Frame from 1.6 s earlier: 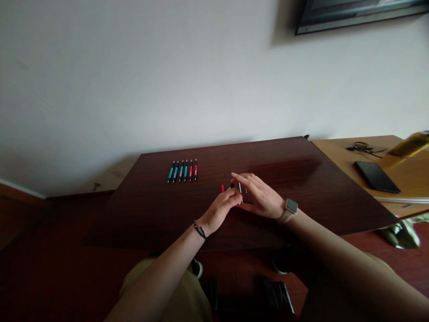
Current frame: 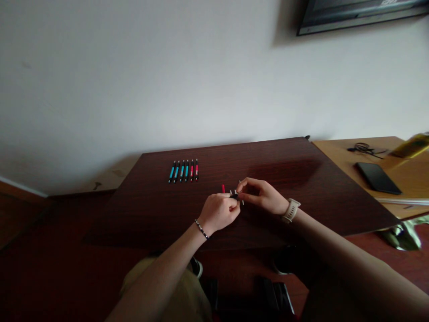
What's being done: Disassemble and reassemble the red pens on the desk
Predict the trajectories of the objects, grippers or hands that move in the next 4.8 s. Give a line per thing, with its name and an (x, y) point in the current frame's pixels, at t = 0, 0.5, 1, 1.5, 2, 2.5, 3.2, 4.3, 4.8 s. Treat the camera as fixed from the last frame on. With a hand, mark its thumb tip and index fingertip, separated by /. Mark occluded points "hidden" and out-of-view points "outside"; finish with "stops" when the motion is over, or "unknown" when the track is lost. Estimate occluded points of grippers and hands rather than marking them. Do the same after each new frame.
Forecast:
left hand: (238, 203)/(230, 215) (237, 204)/(230, 215) (237, 204)/(230, 215) (237, 203)/(230, 214) (238, 202)/(231, 213) (238, 203)/(231, 214) (238, 205)/(233, 214) (238, 204)/(237, 208) (240, 204)/(240, 208)
right hand: (239, 196)/(238, 193) (237, 195)/(238, 196) (243, 185)/(239, 189) (241, 190)/(235, 188) (240, 191)/(234, 188) (238, 196)/(238, 196) (237, 193)/(246, 203) (237, 191)/(248, 203) (238, 188)/(248, 202)

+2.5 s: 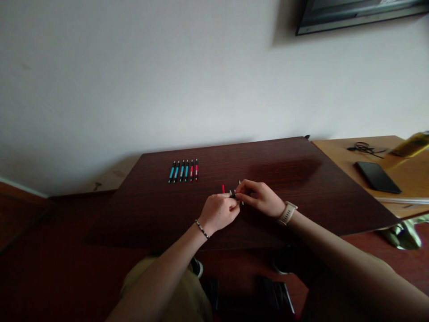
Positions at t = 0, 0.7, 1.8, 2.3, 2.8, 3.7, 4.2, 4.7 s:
black pen grip section: (233, 196) (235, 197) (236, 197) (235, 197) (238, 194) (260, 170) hidden hidden
left hand: (237, 203)/(231, 214) (238, 205)/(233, 214) (238, 204)/(237, 208) (240, 204)/(240, 208) (243, 201)/(230, 211) (241, 203)/(226, 213) (243, 203)/(227, 212) (243, 205)/(231, 216)
right hand: (237, 196)/(237, 196) (236, 193)/(246, 204) (237, 191)/(248, 203) (238, 188)/(248, 202) (238, 191)/(235, 189) (264, 163)/(264, 165) (257, 180)/(260, 179) (255, 180)/(259, 179)

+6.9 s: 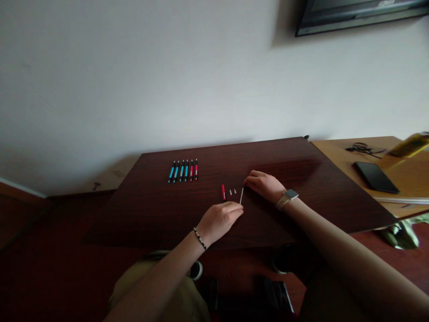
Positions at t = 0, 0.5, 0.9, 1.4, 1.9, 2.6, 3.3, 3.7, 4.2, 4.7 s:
black pen grip section: hidden hidden hidden hidden (261, 186) (253, 182) (247, 183) (246, 184) stops
right hand: (247, 184)/(245, 186) (246, 186)/(243, 188) (246, 186)/(243, 189) (244, 189)/(242, 193) (261, 177)/(252, 179) (258, 180)/(254, 180) (254, 180)/(247, 181) (252, 180)/(246, 182) (248, 182)/(241, 186) (249, 184)/(241, 187)

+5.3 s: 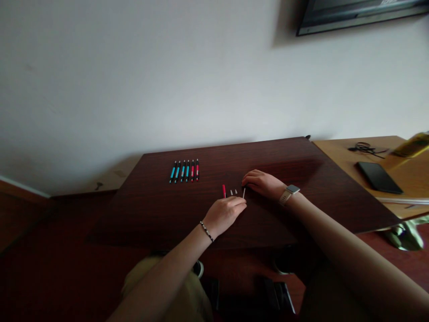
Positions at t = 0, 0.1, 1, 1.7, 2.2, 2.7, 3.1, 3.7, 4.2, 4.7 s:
left hand: (243, 208)/(247, 208) (244, 207)/(248, 206) (245, 200)/(249, 201) (245, 198)/(249, 200) stops

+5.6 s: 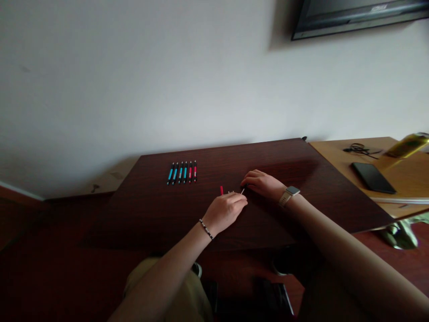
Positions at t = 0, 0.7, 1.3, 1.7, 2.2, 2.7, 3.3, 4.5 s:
black pen grip section: (245, 186) (253, 179) stops
white ink refill: (243, 191) (241, 182) stops
left hand: (244, 205)/(248, 206) (235, 211)/(239, 212) (227, 202)/(231, 199) (230, 195)/(232, 192) (232, 195)/(232, 192) (231, 194)/(232, 195) (231, 193)/(232, 195) (235, 194)/(236, 193)
right hand: (248, 185)/(242, 187) (252, 180)/(248, 180) (245, 185)/(243, 184) (237, 195)/(234, 191) (237, 194)/(235, 194) stops

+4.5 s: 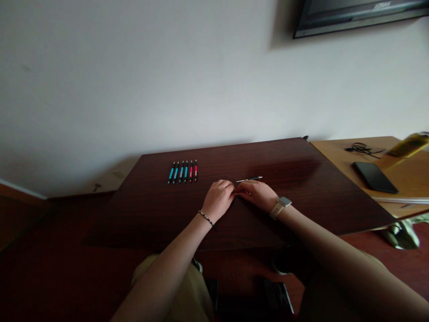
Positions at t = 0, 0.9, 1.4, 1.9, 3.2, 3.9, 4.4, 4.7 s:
red pen barrel: hidden (218, 194) (212, 192) (212, 194) (214, 195) (229, 194) (235, 191) hidden
left hand: (235, 193)/(235, 193) (223, 195)/(224, 193) (215, 196)/(216, 190) (207, 197)/(212, 192) (203, 197)/(207, 192) (221, 195)/(225, 191) (234, 194)/(236, 193) (237, 195)/(240, 192)
right hand: (240, 193)/(238, 193) (246, 193)/(246, 193) (244, 193)/(245, 193) (242, 194)/(243, 193) (239, 193)/(241, 193) (239, 194)/(239, 193) (239, 193)/(239, 192) (247, 185)/(246, 183)

